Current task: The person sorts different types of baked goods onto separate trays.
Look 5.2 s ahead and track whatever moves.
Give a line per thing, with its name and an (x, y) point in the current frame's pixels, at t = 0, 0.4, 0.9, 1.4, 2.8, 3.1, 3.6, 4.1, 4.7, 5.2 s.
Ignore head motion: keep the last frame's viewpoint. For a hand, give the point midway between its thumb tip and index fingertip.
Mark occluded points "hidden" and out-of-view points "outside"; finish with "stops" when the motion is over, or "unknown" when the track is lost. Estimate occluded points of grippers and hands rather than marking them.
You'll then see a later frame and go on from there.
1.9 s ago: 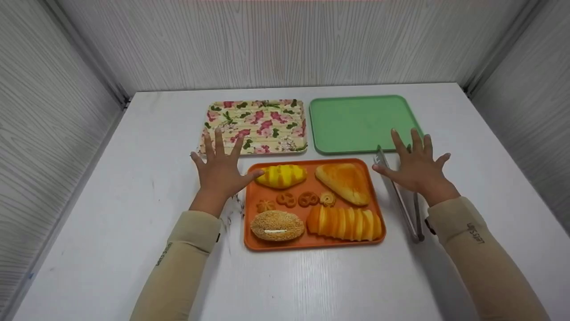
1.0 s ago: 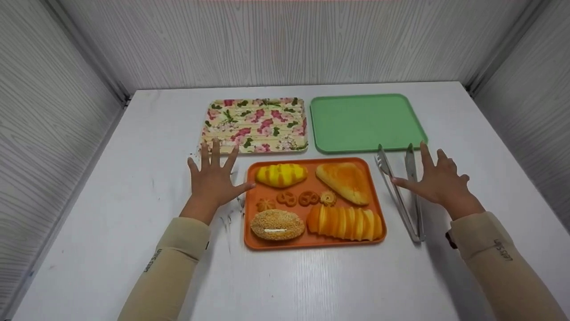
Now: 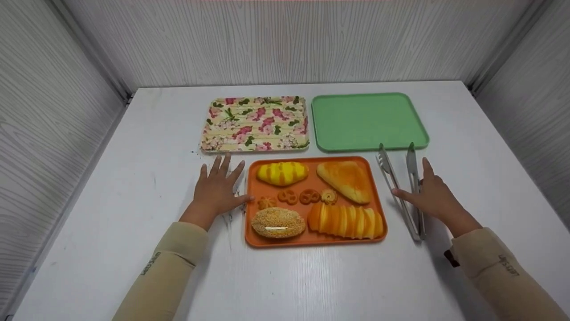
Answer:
metal serving tongs: (404, 189) (404, 189) (404, 189) (405, 188) (412, 165) (408, 165) (400, 167) (391, 175) (383, 182) (382, 183)
right hand: (406, 169) (403, 172) (403, 173) (403, 172) (408, 152) (401, 153) (389, 158) (379, 168) (372, 175) (371, 176)

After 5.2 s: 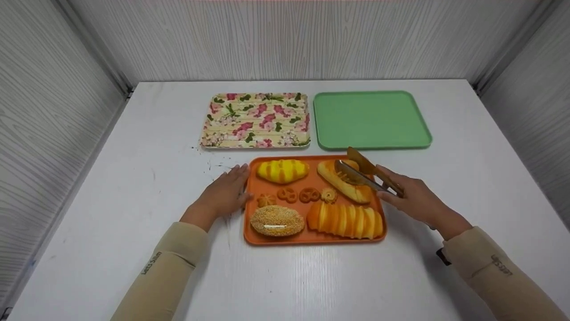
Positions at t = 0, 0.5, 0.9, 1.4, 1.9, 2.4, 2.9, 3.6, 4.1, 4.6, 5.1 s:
metal serving tongs: (383, 183) (383, 179) (388, 171) (394, 154) (401, 139) (409, 132) (418, 126) (422, 123) stops
triangular golden bread: (346, 180) (346, 179) (349, 170) (359, 153) (370, 138) (381, 128) (394, 121) (400, 115) stops
right hand: (372, 175) (375, 174) (378, 166) (385, 149) (394, 134) (402, 125) (412, 117) (416, 113) (415, 114) (415, 115) (421, 109)

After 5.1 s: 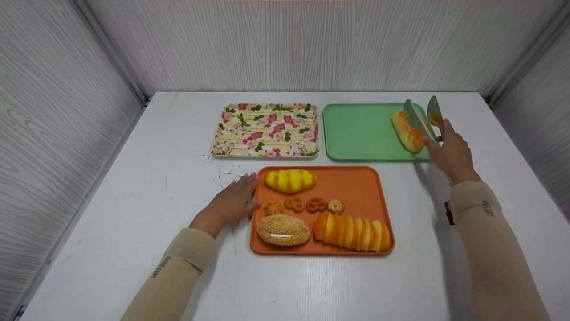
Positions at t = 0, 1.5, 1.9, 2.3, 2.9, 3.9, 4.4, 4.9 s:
metal serving tongs: (434, 135) (396, 164) (392, 181) (389, 200) (391, 220) (390, 223) (392, 209) (395, 186)
long orange striped loaf: (351, 231) (351, 231) (351, 231) (351, 231) (351, 231) (352, 231) (353, 217) (356, 191)
right hand: (431, 122) (391, 157) (386, 175) (383, 196) (382, 214) (382, 219) (387, 207) (389, 184)

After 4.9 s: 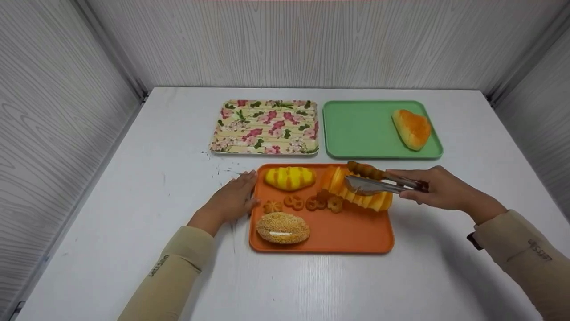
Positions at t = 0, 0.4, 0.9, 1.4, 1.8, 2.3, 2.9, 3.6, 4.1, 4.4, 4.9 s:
metal serving tongs: (395, 185) (401, 163) (404, 147) (402, 133) (401, 128) (398, 127) (399, 127) (404, 122) (393, 119) (376, 125) (351, 149)
long orange striped loaf: (356, 189) (363, 166) (367, 147) (369, 131) (375, 124) (378, 121) stops
right hand: (390, 182) (394, 162) (396, 143) (393, 128) (395, 122) (393, 118) (393, 119) (402, 113) (390, 111) (373, 119) (346, 141)

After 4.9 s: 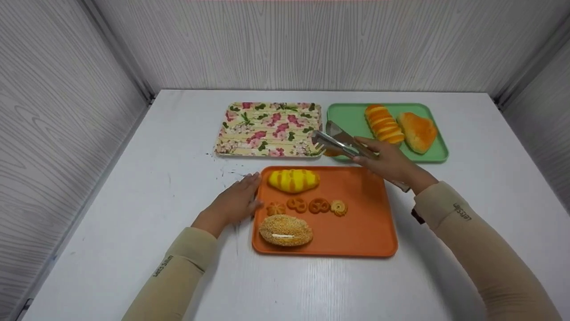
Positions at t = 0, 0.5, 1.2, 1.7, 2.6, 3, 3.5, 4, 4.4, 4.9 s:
metal serving tongs: (354, 152) (340, 168) (338, 178) (339, 176) (361, 138) (371, 134) (376, 131) (378, 131) (378, 133) (379, 127)
small yellow striped bread: (293, 180) (293, 180) (293, 180) (295, 181) (322, 128) (334, 120) (345, 117) (352, 119) stops
right hand: (350, 143) (334, 162) (329, 173) (331, 172) (355, 135) (363, 127) (371, 124) (374, 125) (374, 127) (377, 120)

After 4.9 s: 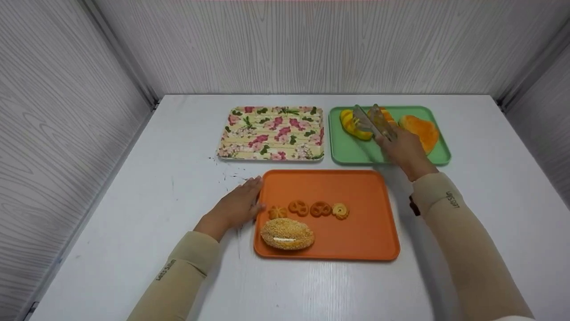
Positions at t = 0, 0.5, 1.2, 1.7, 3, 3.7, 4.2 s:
metal serving tongs: (380, 130) (373, 135) (345, 169) (328, 199) (325, 232) (328, 219) (336, 198)
oval sesame bun: (287, 234) (287, 234) (287, 234) (287, 234) (287, 234) (289, 219) (299, 193)
right hand: (378, 124) (366, 129) (338, 162) (323, 195) (320, 228) (325, 214) (334, 194)

